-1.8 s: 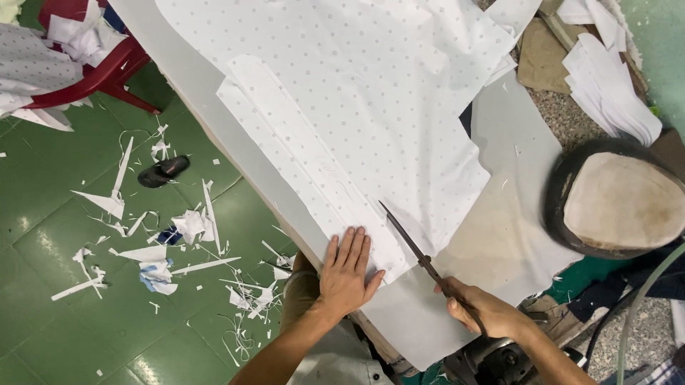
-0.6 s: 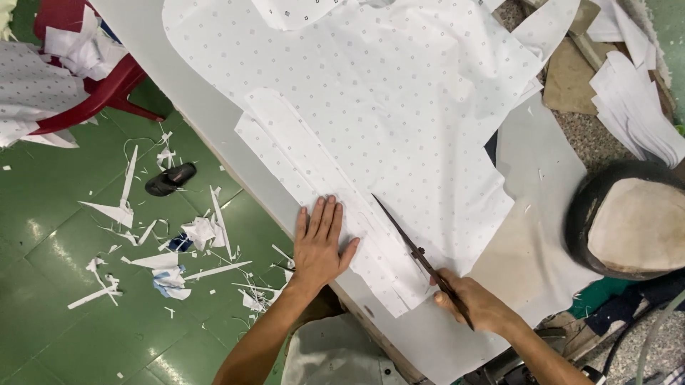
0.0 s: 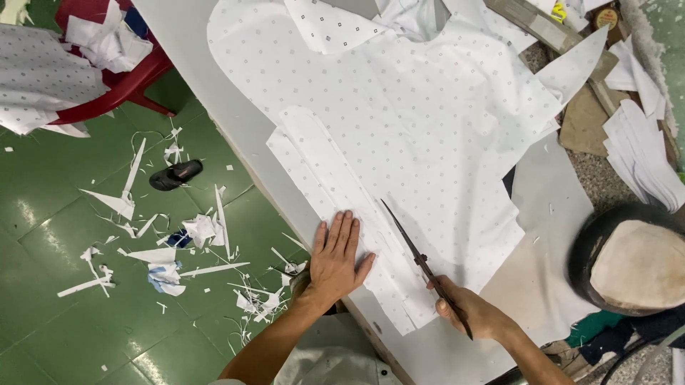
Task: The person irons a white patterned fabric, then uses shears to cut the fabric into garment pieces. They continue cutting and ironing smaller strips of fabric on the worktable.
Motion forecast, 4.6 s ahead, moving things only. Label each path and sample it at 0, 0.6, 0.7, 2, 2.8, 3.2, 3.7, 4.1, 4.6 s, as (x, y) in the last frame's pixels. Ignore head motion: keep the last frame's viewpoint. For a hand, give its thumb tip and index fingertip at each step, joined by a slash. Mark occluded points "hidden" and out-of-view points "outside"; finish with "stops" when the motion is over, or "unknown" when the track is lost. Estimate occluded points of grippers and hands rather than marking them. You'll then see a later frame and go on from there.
large dark tailor's shears: (422, 261) (416, 252) (416, 253) (385, 200) (414, 221) (367, 176) (353, 158) (342, 147) (398, 238)
left hand: (377, 252)/(358, 218) (374, 250)/(357, 217) (374, 249)/(357, 217) (367, 248)/(353, 215) (365, 247)/(349, 214) (364, 247)/(349, 215) (365, 248)/(350, 216) (366, 252)/(349, 219) (368, 258)/(341, 222)
right hand: (436, 300)/(426, 294) (425, 293)/(421, 290) (425, 294)/(423, 292) (392, 237)/(390, 237) (431, 254)/(427, 264) (376, 207)/(371, 214) (361, 186)/(361, 198) (347, 176)/(354, 190) (406, 276)/(390, 270)

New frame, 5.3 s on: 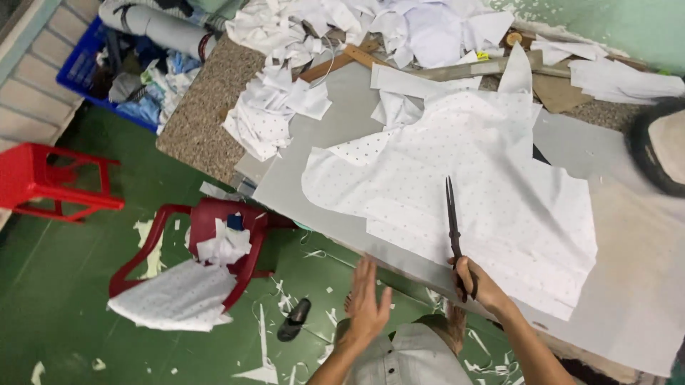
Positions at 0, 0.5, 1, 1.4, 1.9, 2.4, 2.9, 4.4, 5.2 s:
large dark tailor's shears: (455, 236) (442, 248) (444, 250) (346, 274) (336, 249) (337, 243) (340, 238) (446, 331) (563, 371)
left hand: (390, 287)/(375, 261) (381, 227)/(381, 201) (320, 186)/(323, 167) (320, 188)/(322, 165) (320, 189)/(322, 166) (320, 188)/(321, 166) (320, 188)/(321, 167) (323, 191)/(320, 166) (434, 257)/(427, 225)
right hand: (462, 254)/(446, 269) (436, 273)/(437, 278) (423, 266)/(435, 278) (327, 295)/(327, 302) (316, 275)/(315, 265) (319, 259)/(313, 268) (324, 255)/(318, 263) (426, 354)/(406, 342) outside

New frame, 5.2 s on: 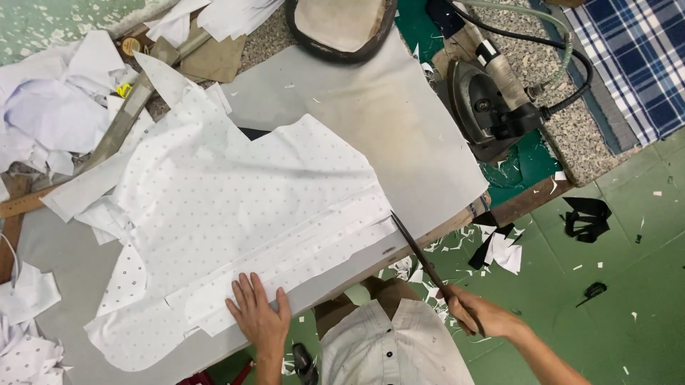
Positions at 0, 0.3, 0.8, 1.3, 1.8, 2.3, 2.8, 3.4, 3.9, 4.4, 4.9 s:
large dark tailor's shears: (430, 269) (415, 255) (412, 242) (410, 237) (412, 225) (297, 280) (192, 357) (287, 308) (385, 186) (377, 129) (382, 139)
large white patterned fabric: (230, 203) (230, 203) (230, 203) (230, 203) (230, 203) (230, 203) (230, 203) (236, 181) (226, 167) (238, 176) (238, 176)
narrow white collar strip with rounded ends: (287, 255) (287, 255) (287, 255) (287, 255) (287, 255) (287, 255) (287, 255) (287, 255) (287, 255) (291, 252) (210, 238)
left hand: (280, 291)/(251, 273) (280, 289)/(252, 273) (279, 288)/(252, 273) (279, 288)/(252, 272) (282, 285)/(252, 270) (181, 325)/(145, 321) (157, 328)/(135, 317) (179, 249)/(149, 234) (174, 233)/(141, 228) (289, 279)/(264, 262) (194, 262)/(168, 249)
right hand: (445, 300)/(445, 313) (434, 294)/(420, 283) (422, 274)/(417, 275) (420, 269)/(420, 275) (419, 252)/(418, 263) (313, 312)/(320, 310) (207, 380)/(236, 382) (299, 337)/(307, 339) (386, 216)/(396, 231) (385, 169)/(393, 144) (365, 244)/(366, 230)

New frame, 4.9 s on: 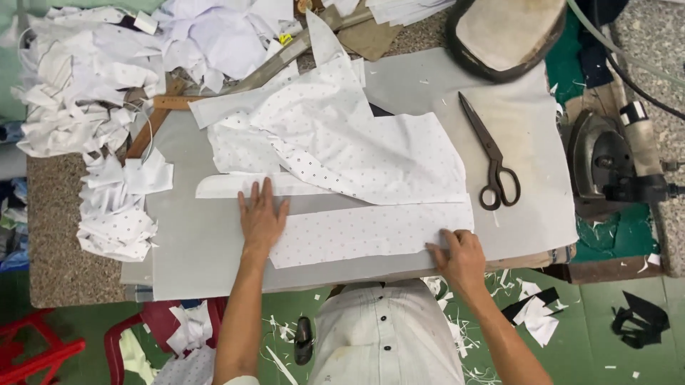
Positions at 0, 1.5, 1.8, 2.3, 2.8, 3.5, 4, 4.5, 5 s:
large dark tailor's shears: (493, 156) (494, 155) (496, 157) (463, 166) (368, 232) (362, 231) (356, 231) (356, 233) (347, 265)
narrow white collar strip with rounded ends: (300, 186) (272, 184) stops
rectangular patterned fabric strip: (369, 233) (356, 226) (350, 226) (317, 230) (319, 232) (284, 240) (283, 240) (270, 242) (266, 241)
left hand: (288, 200)/(269, 180) (471, 223)/(459, 221) (439, 223)/(437, 223) (275, 247)/(282, 250) (269, 247)/(263, 254) (242, 256)/(229, 258) (235, 254)/(230, 259) (244, 254)/(233, 253) (326, 247)/(311, 228)
right hand: (435, 245)/(442, 233) (497, 198)/(500, 179) (500, 200)/(508, 171) (449, 209)/(455, 192) (371, 278)/(375, 264) (363, 264)/(375, 261) (357, 265)/(376, 258) (357, 265)/(378, 258) (368, 301)/(380, 305)

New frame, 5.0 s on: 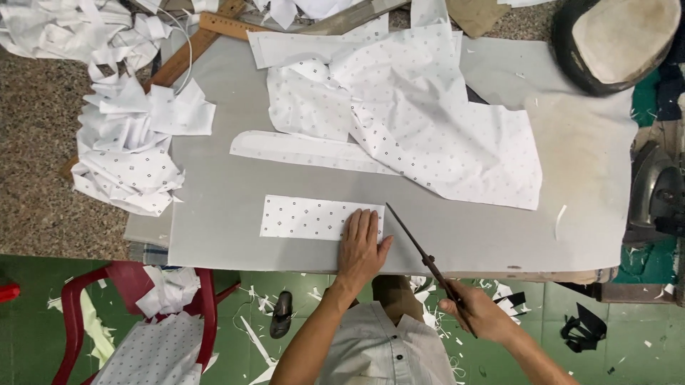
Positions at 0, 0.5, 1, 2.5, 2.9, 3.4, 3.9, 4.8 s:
large dark tailor's shears: (429, 262) (430, 260) (430, 254) (554, 117) stops
large white patterned fabric: (412, 118) (412, 118) (412, 118) (415, 117) (397, 69) (367, 67) stops
narrow white collar strip with rounded ends: (321, 153) (321, 153) (321, 153) (321, 153) (321, 153) (361, 167) (442, 177) (477, 219)
rectangular patterned fabric strip: (321, 219) (321, 219) (321, 219) (307, 217) (314, 212) (315, 211) (310, 209) (249, 40)
left hand: (393, 236)/(375, 213) (394, 236)/(377, 208) (394, 235)/(378, 209) (354, 217)/(356, 217) (294, 206)/(297, 207) (296, 203)/(298, 206) (289, 204)/(294, 205) (166, 37)/(166, 40)
right hand: (438, 301)/(442, 306) (446, 292)/(439, 293) (441, 291)/(449, 291) (464, 190)/(466, 187) (539, 25)/(541, 25) (368, 181)/(381, 163) (466, 205)/(476, 217) (481, 258)/(476, 253)

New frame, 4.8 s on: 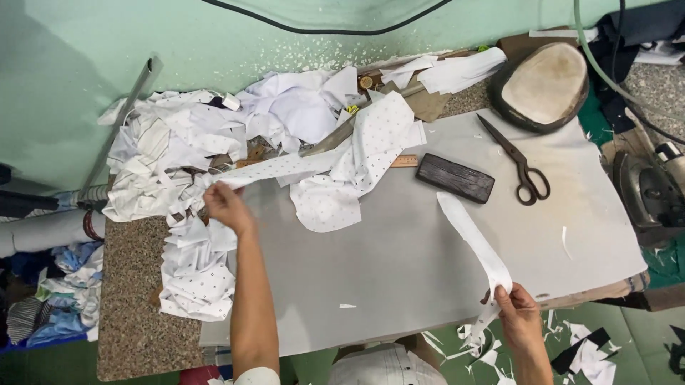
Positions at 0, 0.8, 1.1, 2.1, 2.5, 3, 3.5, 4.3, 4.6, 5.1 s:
large white patterned fabric: (359, 166) (356, 220) (263, 242) (260, 228) stops
narrow white collar strip with rounded ends: (487, 257) (499, 292) (466, 278) (387, 275) stops
rectangular patterned fabric strip: (273, 168) (341, 154) stops
steam iron with hose: (650, 195) (650, 195) (650, 195) (650, 195) (647, 194) (675, 207) (476, 280) (419, 280) (498, 282) (568, 252)
left hand: (221, 184)/(222, 186) (316, 216)/(314, 229) (244, 220)/(231, 210) (491, 268)/(478, 240) (650, 316)/(639, 284) (487, 320)/(456, 301) (332, 304)/(310, 286) (299, 313)/(295, 310) (446, 382)/(449, 371) (505, 309)/(485, 285)
right hand: (500, 291)/(495, 287) (496, 314)/(499, 308) (457, 297)/(460, 287) (662, 220)/outside outside (682, 185)/outside (468, 288)/(475, 269) (401, 294)/(413, 278) (492, 293)/(499, 278) (567, 250)/(582, 232)

